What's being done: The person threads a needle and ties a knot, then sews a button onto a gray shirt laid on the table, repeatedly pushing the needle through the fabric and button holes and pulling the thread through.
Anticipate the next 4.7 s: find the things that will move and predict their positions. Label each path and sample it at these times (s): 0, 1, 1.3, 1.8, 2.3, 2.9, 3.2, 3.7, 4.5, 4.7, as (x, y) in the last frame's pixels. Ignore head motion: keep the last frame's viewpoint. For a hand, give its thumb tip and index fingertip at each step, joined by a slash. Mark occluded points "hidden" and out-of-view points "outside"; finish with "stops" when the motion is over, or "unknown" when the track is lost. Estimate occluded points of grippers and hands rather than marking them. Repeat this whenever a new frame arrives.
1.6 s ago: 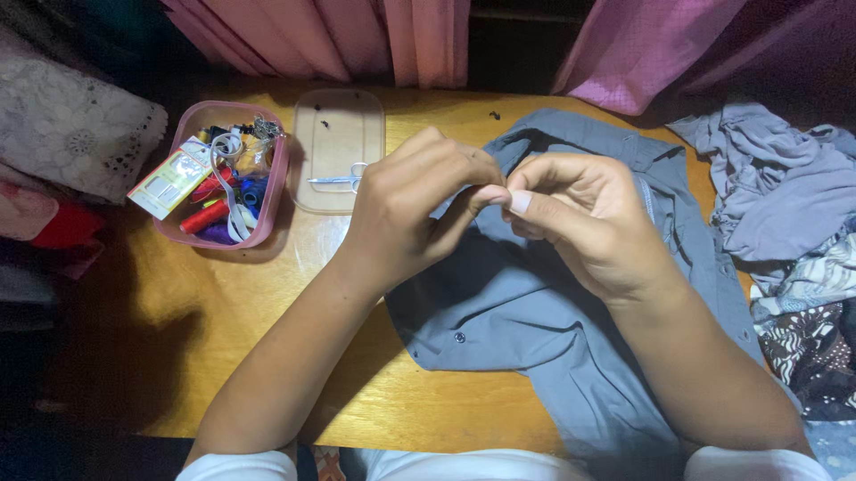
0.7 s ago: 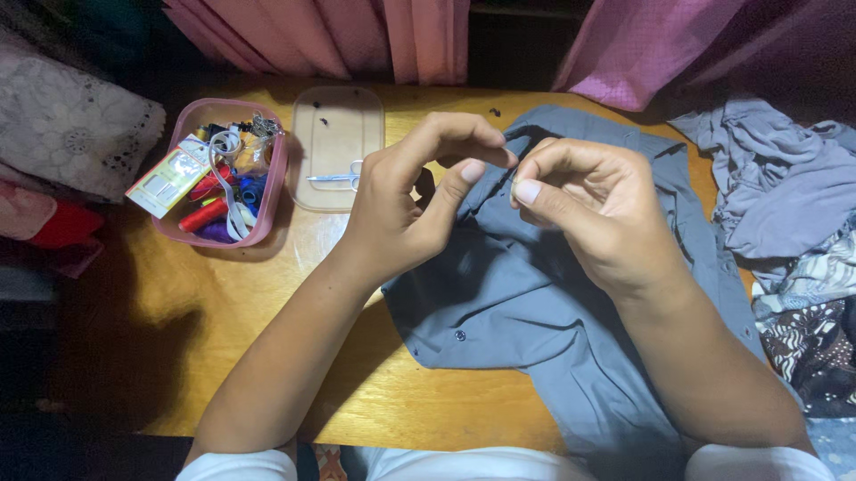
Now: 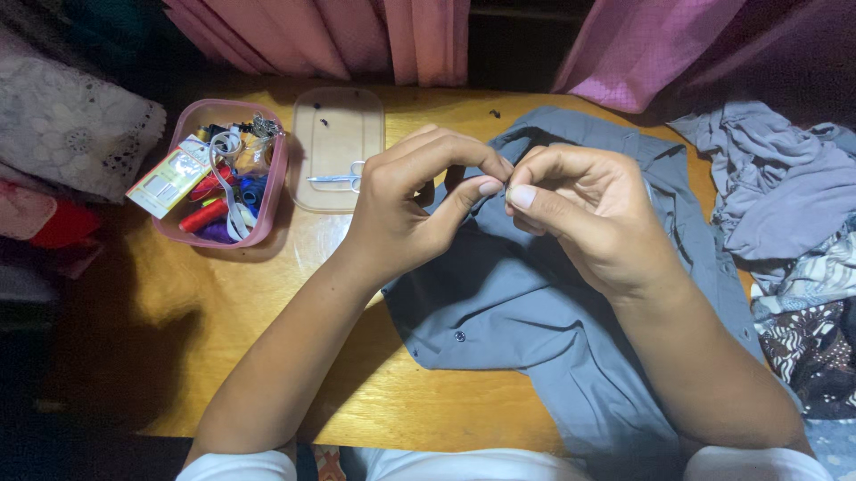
dark sewing thread: (507, 184) (509, 182) (512, 182) hidden hidden (548, 135) hidden hidden (616, 97) (616, 92)
left hand: (496, 182)/(493, 173) (494, 187)/(497, 167) (492, 188)/(499, 171) (491, 193)/(506, 172) (489, 192)/(504, 172) (455, 135)/(477, 130) (474, 158)/(491, 157) (465, 214)/(466, 198) (425, 161)/(425, 142) (410, 155)/(408, 152)
right hand: (519, 196)/(515, 197) (510, 197)/(513, 176) (514, 200)/(517, 190) (513, 202)/(514, 179) (513, 194)/(515, 177) (617, 139)/(631, 137) (786, 95)/(804, 96) (817, 75)/(830, 74) outside outside

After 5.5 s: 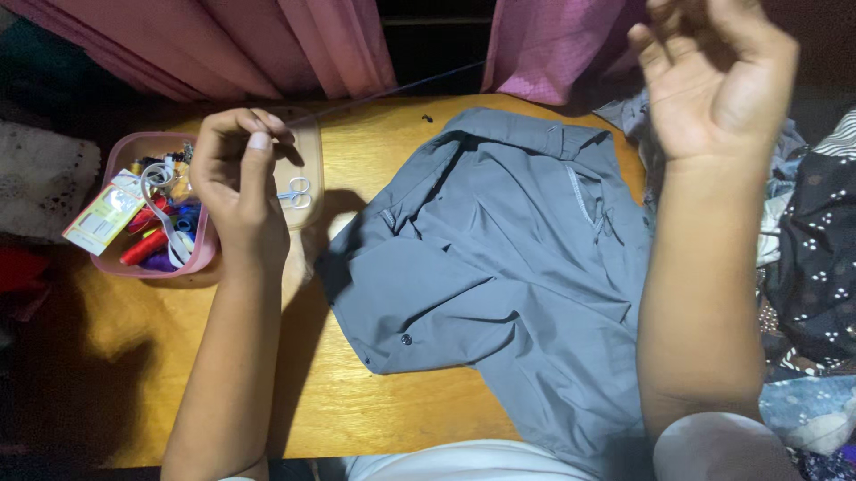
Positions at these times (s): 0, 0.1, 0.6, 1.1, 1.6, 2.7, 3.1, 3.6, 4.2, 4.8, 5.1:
sewing needle: hidden hidden (217, 127) hidden hidden (491, 157) (484, 155) hidden hidden (470, 147) (473, 144)
dark sewing thread: (448, 73) (443, 70) (414, 115) (438, 121) hidden (504, 146) (498, 147) (497, 145) (492, 140) (473, 143) (476, 139)
left hand: (266, 137)/(261, 131) (244, 134)/(239, 125) (244, 139)/(242, 136) (282, 152)/(273, 147) (370, 127)/(362, 122) (481, 157)/(480, 144) (477, 162)/(476, 143) (475, 167)/(482, 140) (458, 168)/(472, 134) (456, 151)/(458, 131) (458, 150)/(459, 132)
right hand: (720, 4)/outside (682, 11)/(680, 11) (579, 65)/(580, 66) (583, 62)/(587, 64) (668, 2)/(656, 12) (505, 159)/(514, 153) (499, 166)/(505, 153) (495, 165)/(503, 157) (484, 159)/(492, 146) stops

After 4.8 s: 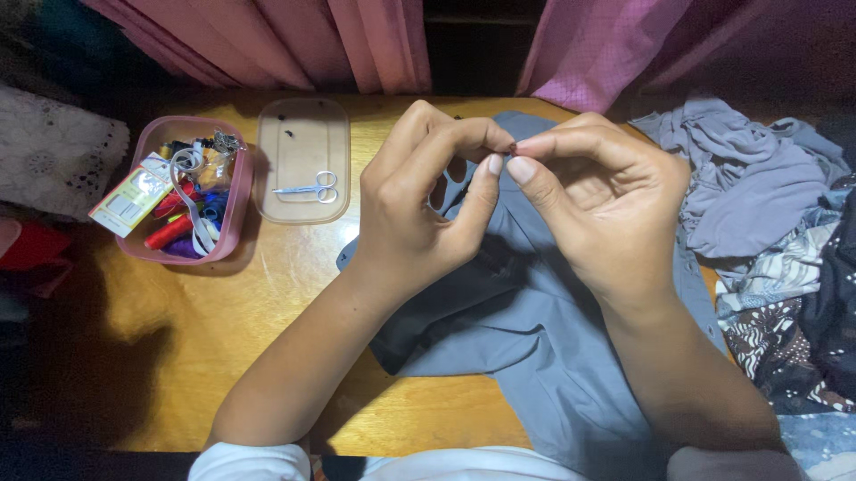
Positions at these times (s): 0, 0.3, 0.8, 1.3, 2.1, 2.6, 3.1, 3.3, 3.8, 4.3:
sewing needle: (508, 154) (511, 151) (520, 145) (545, 147) hidden hidden (509, 129) (514, 141) (544, 183) (514, 156)
dark sewing thread: (512, 150) (515, 146) (523, 143) (521, 142) hidden hidden (500, 152) (506, 152) (542, 173) (514, 158)
left hand: (494, 157)/(499, 137) (496, 156)/(500, 138) (502, 157)/(504, 145) (512, 158)/(506, 142) (508, 160)/(505, 140) (500, 157)/(492, 136) (488, 153)/(486, 132) (492, 171)/(496, 143) (514, 195)/(522, 175) (500, 167)/(499, 147)
right hand: (516, 165)/(524, 156) (518, 160)/(526, 154) (530, 155)/(534, 156) (537, 155)/(536, 151) (534, 158)/(530, 161) (515, 163)/(519, 159) (508, 175)/(514, 165) (522, 180)/(529, 174) (559, 161)/(568, 148) (515, 169)/(520, 157)

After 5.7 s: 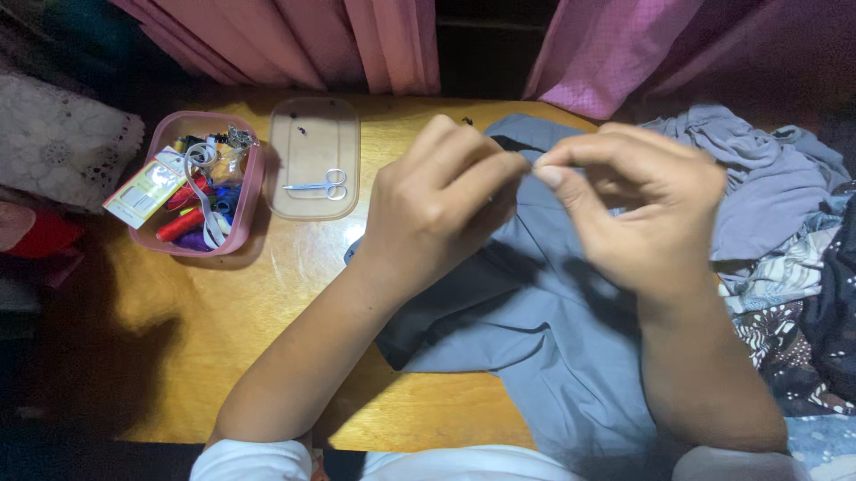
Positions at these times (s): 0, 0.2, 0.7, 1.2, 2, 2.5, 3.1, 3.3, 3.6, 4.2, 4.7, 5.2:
sewing needle: hidden (561, 201) hidden hidden hidden hidden hidden hidden (524, 151) (527, 164) (553, 195) (535, 171)
dark sewing thread: (531, 167) (550, 189) (533, 165) (500, 153) (521, 162) (497, 153) (497, 154) (532, 163) (515, 154) (520, 165) (544, 186) (543, 176)
left hand: (512, 188)/(520, 166) (523, 214)/(536, 191) (506, 193)/(519, 168) (491, 162)/(494, 141) (497, 183)/(507, 163) (483, 159)/(489, 139) (492, 156)/(490, 138) (505, 196)/(512, 172) (499, 167)/(497, 149) (500, 184)/(503, 160) (514, 211)/(524, 184) (515, 201)/(524, 179)
right hand: (549, 168)/(555, 168) (557, 165)/(558, 161) (550, 166)/(557, 166) (510, 169)/(515, 168) (536, 164)/(541, 162) (509, 171)/(512, 171) (510, 174)/(514, 175) (547, 158)/(555, 158) (509, 165)/(507, 157) (517, 166)/(516, 160) (545, 171)/(548, 163) (554, 166)/(560, 165)

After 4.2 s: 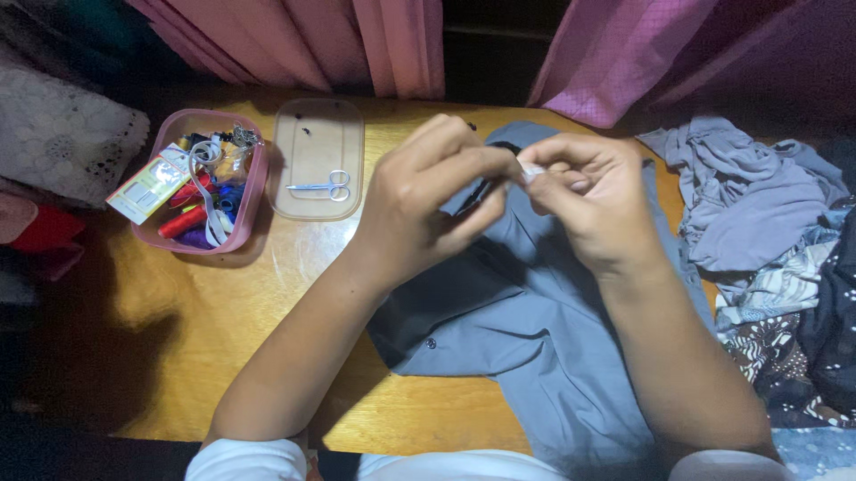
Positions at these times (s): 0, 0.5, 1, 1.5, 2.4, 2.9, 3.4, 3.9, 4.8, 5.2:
sewing needle: (531, 171) (555, 202) (538, 178) (522, 155) (519, 152) (525, 152) (523, 160) (526, 170) hidden hidden
dark sewing thread: (523, 172) (547, 193) (546, 183) (517, 158) (514, 152) (515, 154) (512, 160) (524, 171) hidden hidden
left hand: (503, 190)/(507, 167) (516, 218)/(528, 192) (518, 208)/(527, 186) (504, 174)/(504, 155) (504, 165)/(508, 139) (503, 166)/(505, 149) (502, 171)/(499, 154) (517, 185)/(506, 172) stops
right hand: (520, 173)/(519, 167) (548, 178)/(551, 170) (557, 174)/(563, 173) (525, 169)/(532, 165) (527, 172)/(531, 164) (543, 158)/(548, 156) (538, 165)/(543, 159) (535, 167)/(542, 165) (513, 194)/(521, 174) (511, 183)/(519, 182)

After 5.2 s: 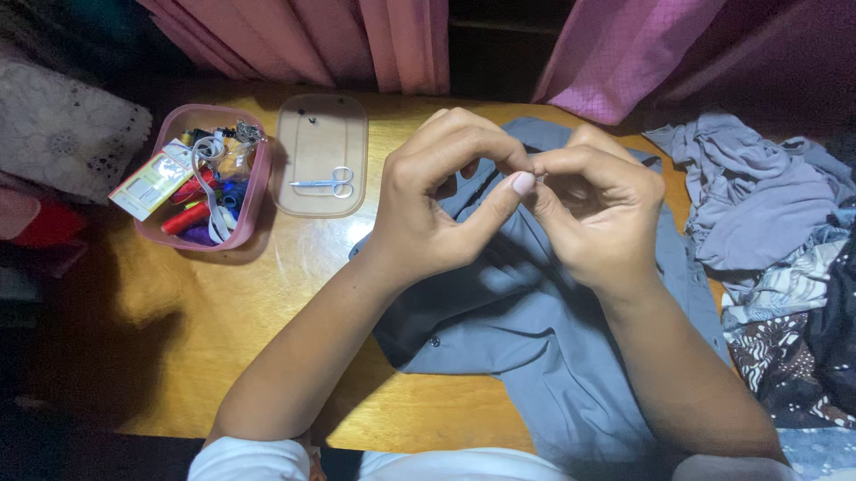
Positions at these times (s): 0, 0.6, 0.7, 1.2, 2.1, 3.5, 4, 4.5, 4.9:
left hand: (524, 177)/(517, 166) (525, 181)/(521, 174) (523, 177)/(519, 170) (519, 173)/(512, 167) (508, 156)/(502, 154) (516, 170)/(506, 172) stops
right hand: (516, 180)/(525, 179) (518, 182)/(530, 178) (518, 180)/(531, 177) (517, 188)/(524, 182) (513, 174)/(515, 165) (525, 183)/(515, 168) (527, 183)/(521, 172) (530, 186)/(514, 174) (524, 188)/(519, 170)

